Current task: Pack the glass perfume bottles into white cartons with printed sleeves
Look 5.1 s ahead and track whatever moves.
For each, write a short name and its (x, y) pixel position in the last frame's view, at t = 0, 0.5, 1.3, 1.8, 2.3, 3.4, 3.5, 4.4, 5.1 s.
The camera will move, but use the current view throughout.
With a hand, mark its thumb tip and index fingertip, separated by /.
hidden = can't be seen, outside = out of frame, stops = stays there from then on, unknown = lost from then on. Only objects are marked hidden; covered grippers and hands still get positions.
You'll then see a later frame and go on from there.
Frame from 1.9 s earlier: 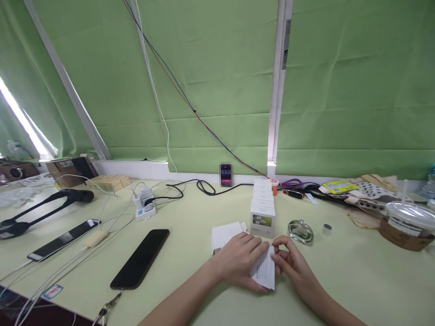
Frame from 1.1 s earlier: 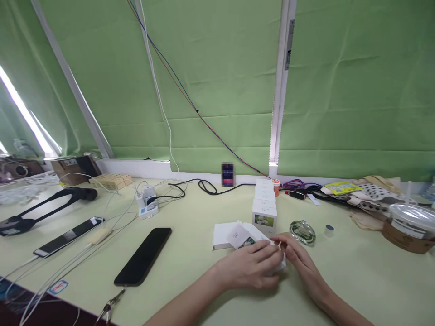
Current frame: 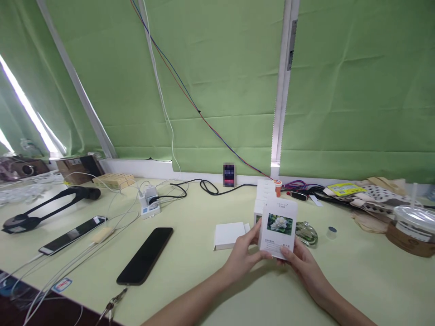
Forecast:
white carton with flower print: (278, 230) (271, 227) (270, 226) (269, 228) (270, 230) (263, 241) (264, 241) (268, 242) (269, 244)
left hand: (273, 258)/(263, 218) (268, 245)/(271, 234) (264, 237)/(269, 231) (268, 246)/(266, 229) (269, 253)/(269, 233) (274, 266)/(249, 214) (276, 265)/(244, 210) (279, 270)/(256, 216) (273, 261)/(259, 226)
right hand: (282, 244)/(276, 234) (278, 253)/(280, 227) (279, 249)/(284, 220) (283, 250)/(281, 221) (283, 253)/(280, 224) (285, 242)/(272, 231) (284, 245)/(271, 232) (286, 247)/(273, 231) (283, 252)/(270, 233)

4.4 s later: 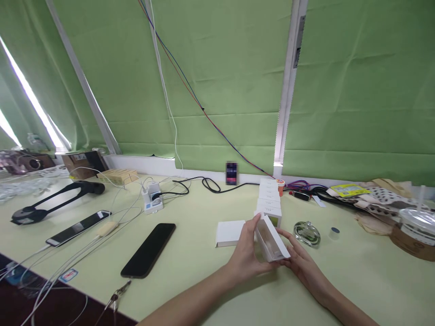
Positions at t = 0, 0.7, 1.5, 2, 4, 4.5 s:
white carton with flower print: (271, 240) (271, 242) (269, 239) (270, 241) (273, 289) (272, 267)
left hand: (281, 268)/(259, 214) (276, 259)/(262, 224) (276, 261)/(261, 224) (273, 257)/(258, 222) (272, 322)/(293, 276) (276, 294)/(286, 248)
right hand: (289, 245)/(276, 230) (286, 250)/(273, 231) (289, 272)/(279, 259) (296, 275)/(285, 265) (199, 263)/(214, 251) (264, 267)/(262, 251)

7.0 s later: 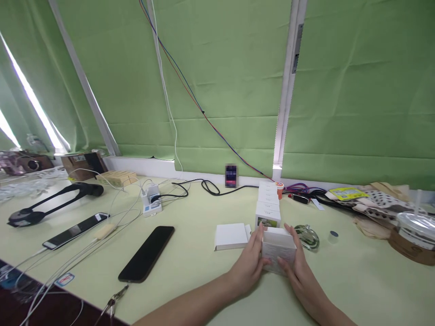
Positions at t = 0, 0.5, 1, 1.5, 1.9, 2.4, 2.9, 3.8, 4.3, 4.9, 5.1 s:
white carton with flower print: (278, 250) (278, 251) (278, 251) (278, 251) (277, 250) (278, 251) (277, 245) (279, 231) stops
plain white cardboard insert: (231, 235) (231, 235) (231, 235) (231, 235) (231, 235) (231, 235) (240, 236) (262, 255) (259, 251) (277, 274) (284, 271)
left hand: (268, 259)/(263, 224) (268, 258)/(261, 224) (269, 259)/(261, 224) (268, 258)/(262, 223) (267, 256)/(261, 222) (270, 255)/(263, 221) (241, 256)/(239, 222) (241, 233)/(273, 240) (235, 227)/(274, 242) outside/(272, 238) (285, 316)/(271, 229)
right hand: (284, 253)/(289, 228) (283, 254)/(288, 231) (283, 254)/(289, 231) (283, 253)/(287, 230) (282, 252)/(286, 230) (283, 251)/(286, 230) (283, 250)/(285, 226) (306, 249)/(307, 232) (291, 282)/(277, 263) (286, 314)/(286, 244) (284, 305)/(285, 247)

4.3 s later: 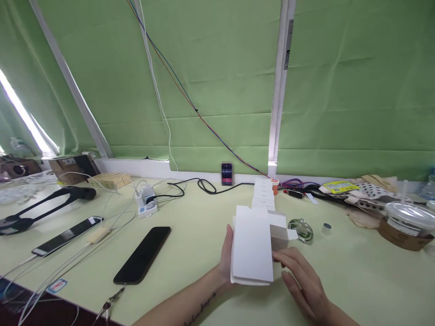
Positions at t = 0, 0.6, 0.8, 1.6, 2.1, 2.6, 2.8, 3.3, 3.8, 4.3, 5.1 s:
white carton with flower print: (279, 235) (279, 235) (279, 235) (279, 235) (279, 235) (279, 235) (271, 244) (271, 247) (270, 247) (277, 252) (278, 245)
plain white cardboard insert: (253, 246) (270, 267) (278, 264) (284, 261) (284, 250) (291, 214) (294, 213) (289, 224) (282, 238) (283, 246) (280, 248)
left hand: (230, 224)/(269, 237) outside/(266, 233) (279, 307)/(265, 224) (256, 262)/(262, 233) (263, 257)/(264, 234) (257, 239)/(243, 212) (269, 251)/(253, 218) (263, 253)/(254, 218) (261, 254)/(265, 233) (266, 261)/(271, 240) (269, 261)/(271, 240)
right hand: (285, 275)/(271, 257) (280, 305)/(280, 238) (279, 297)/(279, 241) (287, 279)/(289, 243) (289, 262)/(292, 237) (304, 221)/(322, 202) (308, 217)/(321, 201) (306, 227)/(311, 213) (297, 237)/(292, 224) (293, 238)/(289, 241) (286, 231)/(285, 222)

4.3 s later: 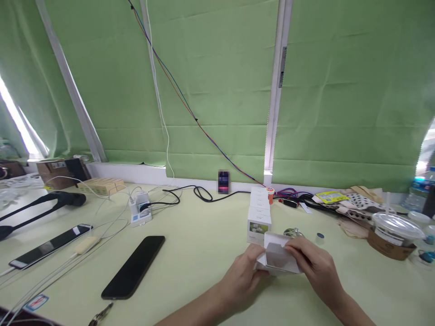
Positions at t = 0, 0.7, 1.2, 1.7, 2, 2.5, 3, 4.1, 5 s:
white carton with flower print: (273, 263) (275, 255) (271, 255) (257, 245) stops
round glass perfume bottle: (294, 234) (294, 234) (294, 234) (294, 234) (294, 234) (294, 251) (299, 247) (302, 256) (306, 266)
left hand: (263, 273)/(268, 250) (266, 272)/(268, 250) (267, 274)/(264, 246) (252, 252)/(248, 223) (248, 250)/(238, 219) (301, 318)/(307, 274) (296, 267)/(288, 236) (296, 267)/(295, 249) (307, 265)/(307, 248)
right hand: (289, 248)/(285, 251) (282, 241)/(281, 231) (277, 243)/(267, 242) unknown

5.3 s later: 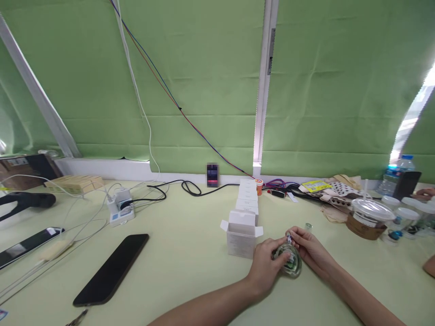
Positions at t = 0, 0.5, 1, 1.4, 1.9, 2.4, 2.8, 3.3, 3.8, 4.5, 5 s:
small silver bottle cap: (308, 226) (308, 226) (308, 226) (308, 226) (308, 226) (308, 226) (308, 226) (308, 226) (308, 226) (304, 229) (289, 235)
left hand: (291, 253)/(290, 237) (290, 253)/(290, 238) (291, 254)/(291, 241) (291, 255)/(292, 244) (291, 257)/(293, 240) (283, 256)/(291, 236) (283, 259)/(294, 239) stops
right hand: (290, 232)/(290, 237) (290, 232)/(290, 237) (287, 235)/(287, 239) (288, 237)/(288, 240) (288, 236)/(290, 239) (296, 233)/(286, 234) (288, 241)/(285, 244) (287, 241)/(291, 244) (289, 240)/(284, 243) (304, 227)/(301, 222) (295, 233)/(284, 224)

